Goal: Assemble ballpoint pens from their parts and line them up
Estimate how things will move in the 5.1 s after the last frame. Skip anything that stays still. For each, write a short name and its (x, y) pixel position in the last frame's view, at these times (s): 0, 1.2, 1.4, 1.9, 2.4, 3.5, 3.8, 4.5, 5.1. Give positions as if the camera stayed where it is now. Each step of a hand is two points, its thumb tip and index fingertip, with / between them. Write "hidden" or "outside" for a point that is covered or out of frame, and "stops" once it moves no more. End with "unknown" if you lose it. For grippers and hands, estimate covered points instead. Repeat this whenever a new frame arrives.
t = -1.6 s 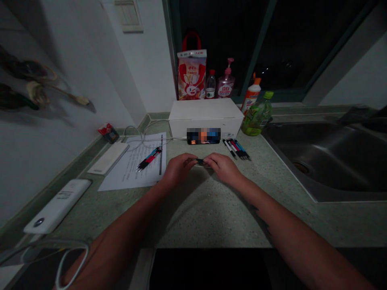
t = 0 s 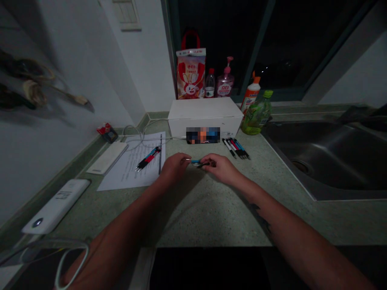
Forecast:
blue pen barrel: (197, 161) (199, 162) (198, 162) (200, 162) (203, 161) stops
left hand: (188, 161)/(191, 160) (184, 168)/(186, 169) (188, 165)/(190, 165) (195, 165)/(196, 163) (195, 164)/(195, 162) (195, 162)/(195, 162) (195, 164)/(197, 164) (191, 163)/(193, 165) (191, 163)/(192, 164)
right hand: (203, 168)/(200, 164) (203, 174)/(202, 173) (203, 169)/(202, 168) (202, 166)/(202, 165) (202, 165)/(200, 160) (202, 163)/(201, 164) (203, 163)/(201, 166) (210, 161)/(207, 161) (210, 162)/(207, 161)

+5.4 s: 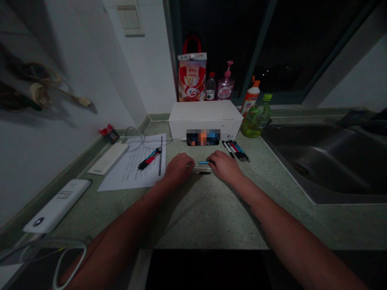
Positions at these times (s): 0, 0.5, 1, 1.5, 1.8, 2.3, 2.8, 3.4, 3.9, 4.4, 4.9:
thin white ink refill: (203, 168) (203, 168) (203, 168) (203, 168) (201, 169) (203, 172) (203, 172) (199, 171) (203, 169) (192, 160) (195, 159)
left hand: (191, 165)/(194, 167) (192, 165)/(195, 167) (188, 163)/(191, 166) (188, 165)/(192, 168) (190, 167)/(193, 169) (188, 162)/(190, 161) (187, 163)/(188, 168) (190, 166)/(191, 171) (189, 165)/(190, 169) (180, 159)/(180, 162) (191, 159)/(191, 156)
right hand: (210, 163)/(207, 162) (206, 164)/(204, 164) (206, 165)/(203, 164) (206, 165)/(203, 165) (205, 165)/(202, 165) (205, 164)/(203, 163) (213, 160)/(212, 160) (206, 171)/(205, 173) (208, 161)/(209, 158) (212, 161)/(212, 160) (208, 162)/(207, 162)

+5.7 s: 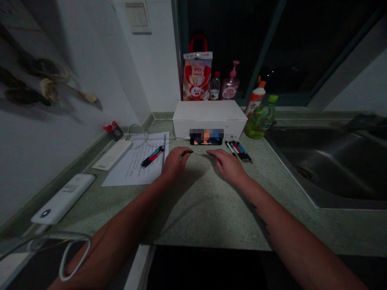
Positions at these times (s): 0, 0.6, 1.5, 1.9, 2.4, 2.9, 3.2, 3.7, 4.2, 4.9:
blue pen barrel: (211, 153) (206, 158) (205, 163) (205, 164) (204, 165) (206, 164) (206, 164) (206, 163) (206, 163) (210, 163)
black pen grip section: (187, 152) (192, 158) (192, 161) (193, 162) (194, 163) (196, 162) stops
left hand: (187, 155)/(191, 152) (191, 157)/(196, 158) (196, 162)/(196, 162) (196, 165)/(197, 164) (197, 165)/(197, 166) (198, 161)/(196, 160) (198, 162)/(196, 160) (197, 162)/(196, 156) (198, 162)/(197, 161) (198, 161)/(196, 161)
right hand: (217, 160)/(205, 152) (213, 162)/(200, 159) (207, 165)/(199, 164) (207, 165)/(200, 164) (204, 164)/(202, 168) (206, 162)/(204, 167) (206, 161)/(204, 166) (206, 163)/(204, 166) (207, 162)/(203, 166) (206, 158)/(206, 161)

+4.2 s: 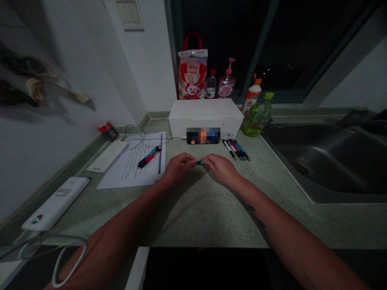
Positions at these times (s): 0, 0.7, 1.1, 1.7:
black pen grip section: (193, 162) (195, 160) (204, 172) (204, 172)
left hand: (195, 162)/(194, 160) (195, 161)/(194, 160) (207, 177)/(202, 176) (206, 178)/(202, 176)
right hand: (205, 162)/(201, 165) (204, 157)/(204, 161) (209, 150)/(207, 145) (208, 151)/(205, 144)

